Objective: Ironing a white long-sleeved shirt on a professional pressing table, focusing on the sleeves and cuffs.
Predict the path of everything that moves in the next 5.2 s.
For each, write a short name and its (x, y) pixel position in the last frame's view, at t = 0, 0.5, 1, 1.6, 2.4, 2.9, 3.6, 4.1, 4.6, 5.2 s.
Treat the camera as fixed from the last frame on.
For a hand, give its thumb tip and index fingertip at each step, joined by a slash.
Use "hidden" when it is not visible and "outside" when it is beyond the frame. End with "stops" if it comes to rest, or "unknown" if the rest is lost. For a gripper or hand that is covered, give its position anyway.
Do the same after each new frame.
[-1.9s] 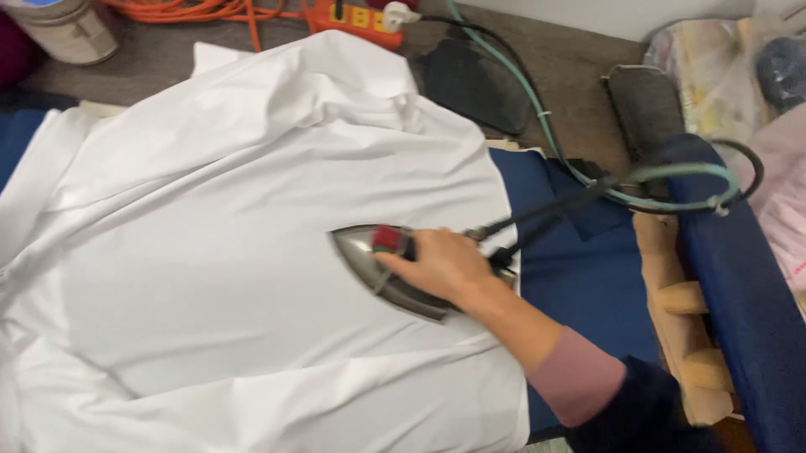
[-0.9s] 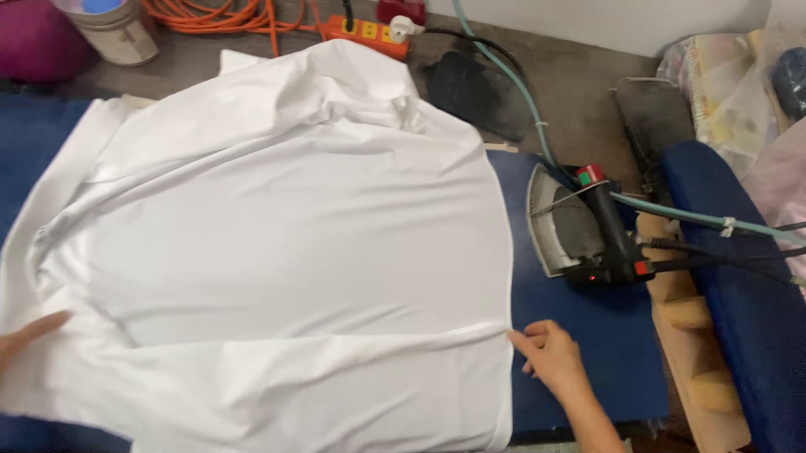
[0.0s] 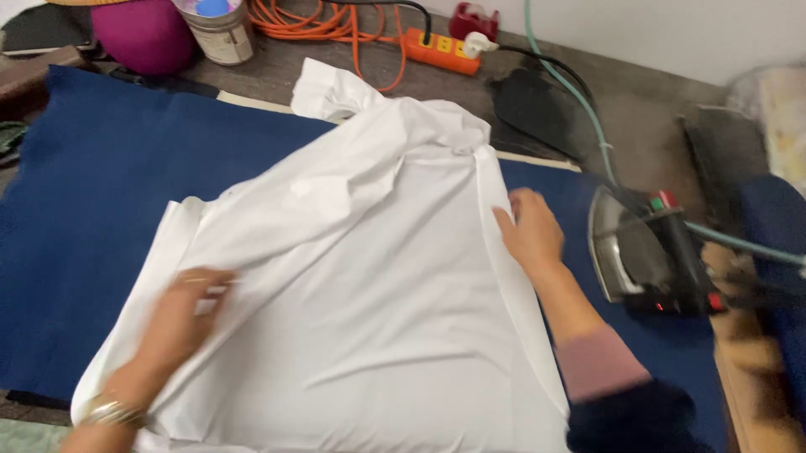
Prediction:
white collared shirt: (353, 289) (367, 262) (353, 254) (367, 278) (355, 282) (357, 282) (349, 279) (337, 276) stops
left hand: (225, 299)/(236, 277) (249, 192)/(210, 155) (252, 174)/(246, 141) (145, 332)/(86, 314) (113, 349)/(96, 361) (101, 337)/(74, 333) (219, 223)/(216, 197) (122, 350)/(46, 337) (122, 375)/(116, 368) (96, 379)/(91, 370)
right hand: (497, 214)/(513, 205) (535, 162)/(538, 159) (540, 168)/(543, 168) (594, 388)/(609, 391) (590, 431)/(595, 444) (586, 313)/(587, 312) (540, 193)/(546, 190) (594, 360)/(607, 372) (598, 399)/(603, 411) (589, 406)/(599, 419)

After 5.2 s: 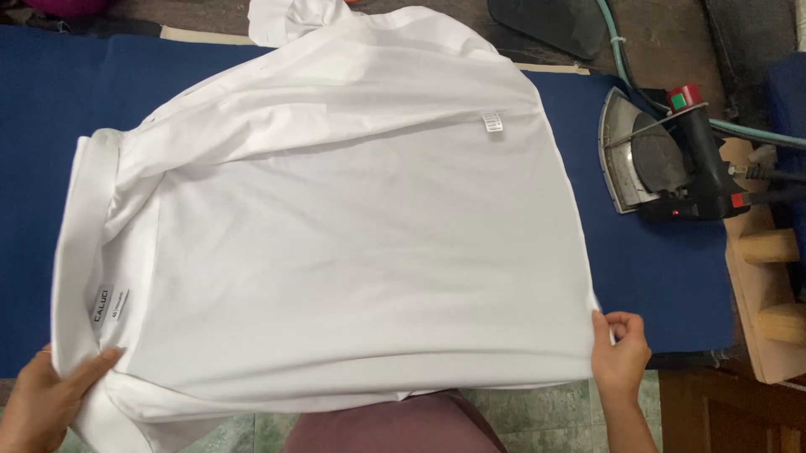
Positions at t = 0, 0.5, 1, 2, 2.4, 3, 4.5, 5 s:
steam iron with red button: (664, 155) (664, 155) (664, 155) (664, 156) (642, 192) (565, 257) (279, 252) (520, 212)
left hand: (115, 351)/(108, 343) (124, 341)/(49, 305) (230, 226)/(200, 187) (214, 280)/(167, 251) (197, 290)/(157, 257) (175, 287)/(143, 252) (102, 184)/(112, 192) (245, 202)/(223, 167)
right hand: (600, 313)/(609, 323) (600, 300)/(607, 290) (482, 196)/(488, 164) (666, 126)/(672, 149) (635, 157)/(654, 184) (542, 246)/(587, 264) (215, 268)/(266, 254) (500, 180)/(528, 199)

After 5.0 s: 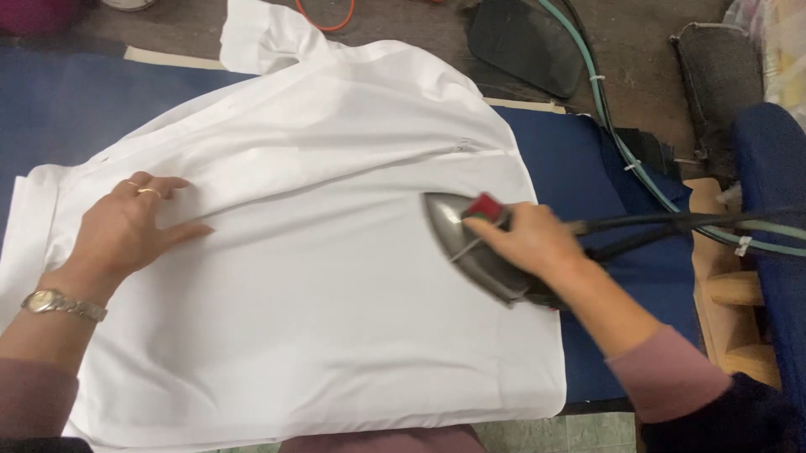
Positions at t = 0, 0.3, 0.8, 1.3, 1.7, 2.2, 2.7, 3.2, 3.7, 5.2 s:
steam iron with red button: (489, 252) (600, 251) (617, 273) (438, 277) (310, 282) (238, 264) (217, 263) (193, 248) (196, 234) (428, 224)
white collared shirt: (302, 252) (311, 256) (311, 256) (311, 256) (325, 244) (316, 240) (297, 239) (267, 238) (292, 239) (343, 215)
left hand: (203, 232)/(183, 194) (205, 231)/(185, 204) (151, 261)/(131, 245) (109, 266)/(85, 234) (113, 202)/(106, 198) (141, 188)/(131, 178) (120, 177)/(89, 146) (90, 166)/(73, 138) (250, 101)/(256, 78) (291, 122)/(292, 98)
right hand: (467, 222)/(497, 240) (584, 212)/(607, 246) (615, 238)/(645, 276) (415, 256)/(463, 268) (273, 280)/(335, 275) (193, 264)/(265, 252) (176, 262)/(244, 247) (141, 239)/(221, 238) (97, 223)/(165, 228) (388, 195)/(422, 212)

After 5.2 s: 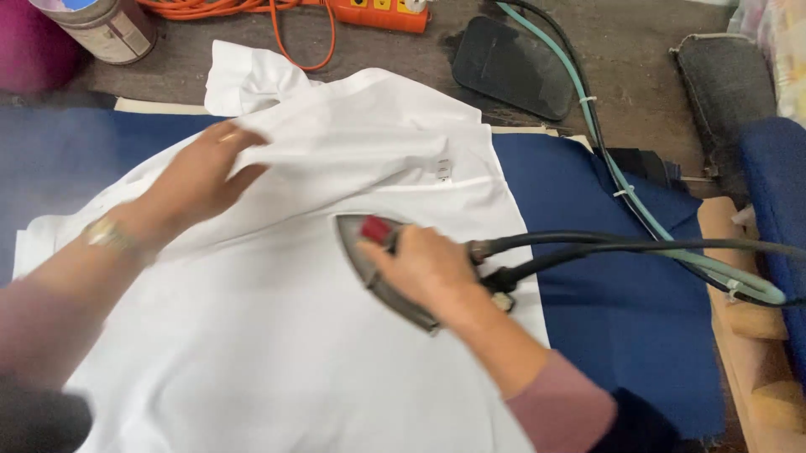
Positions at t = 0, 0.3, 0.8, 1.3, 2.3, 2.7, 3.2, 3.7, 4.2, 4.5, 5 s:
steam iron with red button: (403, 271) (524, 255) (604, 259) (464, 258) (423, 229) (327, 232) (324, 240) (393, 250) (613, 269) (592, 304) (484, 326)
white collared shirt: (315, 264) (301, 275) (305, 281) (316, 269) (303, 278) (308, 282) (304, 287) (297, 275) (297, 274) (296, 279) (310, 262)
left hand: (266, 170)/(267, 146) (225, 253)/(214, 223) (219, 211)/(219, 207) (213, 162)/(210, 154) (232, 224)/(247, 183) (195, 231)/(204, 209) (157, 233)/(166, 225) (159, 254)/(153, 264) (97, 312)/(106, 294) (183, 237)/(168, 209) (262, 164)/(253, 156)
right hand: (360, 243)/(401, 255) (500, 212)/(528, 239) (595, 212)/(632, 251) (447, 254)/(479, 256) (389, 210)/(434, 216) (274, 209)/(335, 220) (275, 215)/(336, 220) (353, 223)/(400, 231) (604, 221)/(636, 262) (578, 278)/(598, 305) (449, 342)/(505, 340)

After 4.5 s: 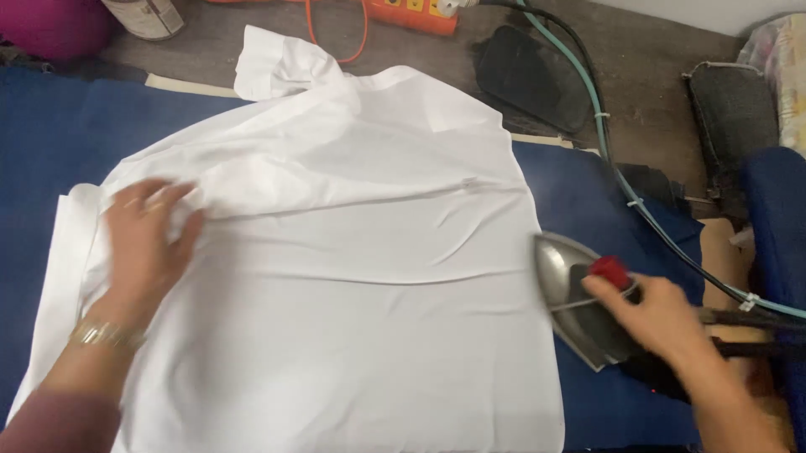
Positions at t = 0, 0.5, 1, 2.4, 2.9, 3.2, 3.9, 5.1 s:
steam iron with red button: (598, 308) (495, 322) (542, 245) (518, 253) (623, 300) (530, 311) (221, 283) (620, 251)
white collared shirt: (315, 264) (322, 251) (331, 240) (301, 270) (298, 274) (306, 278) (318, 282) (313, 245)
left hand: (205, 215)/(193, 186) (283, 149)/(273, 140) (279, 147)/(263, 140) (206, 256)/(197, 244) (190, 263)/(185, 225) (172, 270)/(168, 235) (114, 261)/(132, 235) unknown
right hand: (587, 282)/(603, 310) (460, 335)/(513, 337) (529, 218)/(555, 245) (508, 212)/(533, 219) (632, 261)/(645, 309) (525, 288)/(538, 307) (167, 276)/(229, 276) (620, 206)/(638, 246)

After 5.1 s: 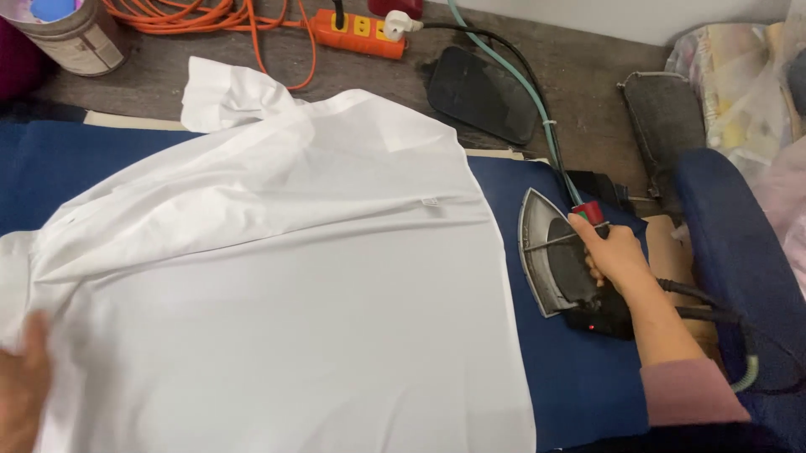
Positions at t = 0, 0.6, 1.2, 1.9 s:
steam iron with red button: (576, 260) (562, 424) outside (559, 417)
white collared shirt: (277, 277) (294, 240) (342, 234) (336, 224)
right hand: (571, 218)/(591, 255) (562, 419)/(566, 415) outside (555, 414)/(571, 434)

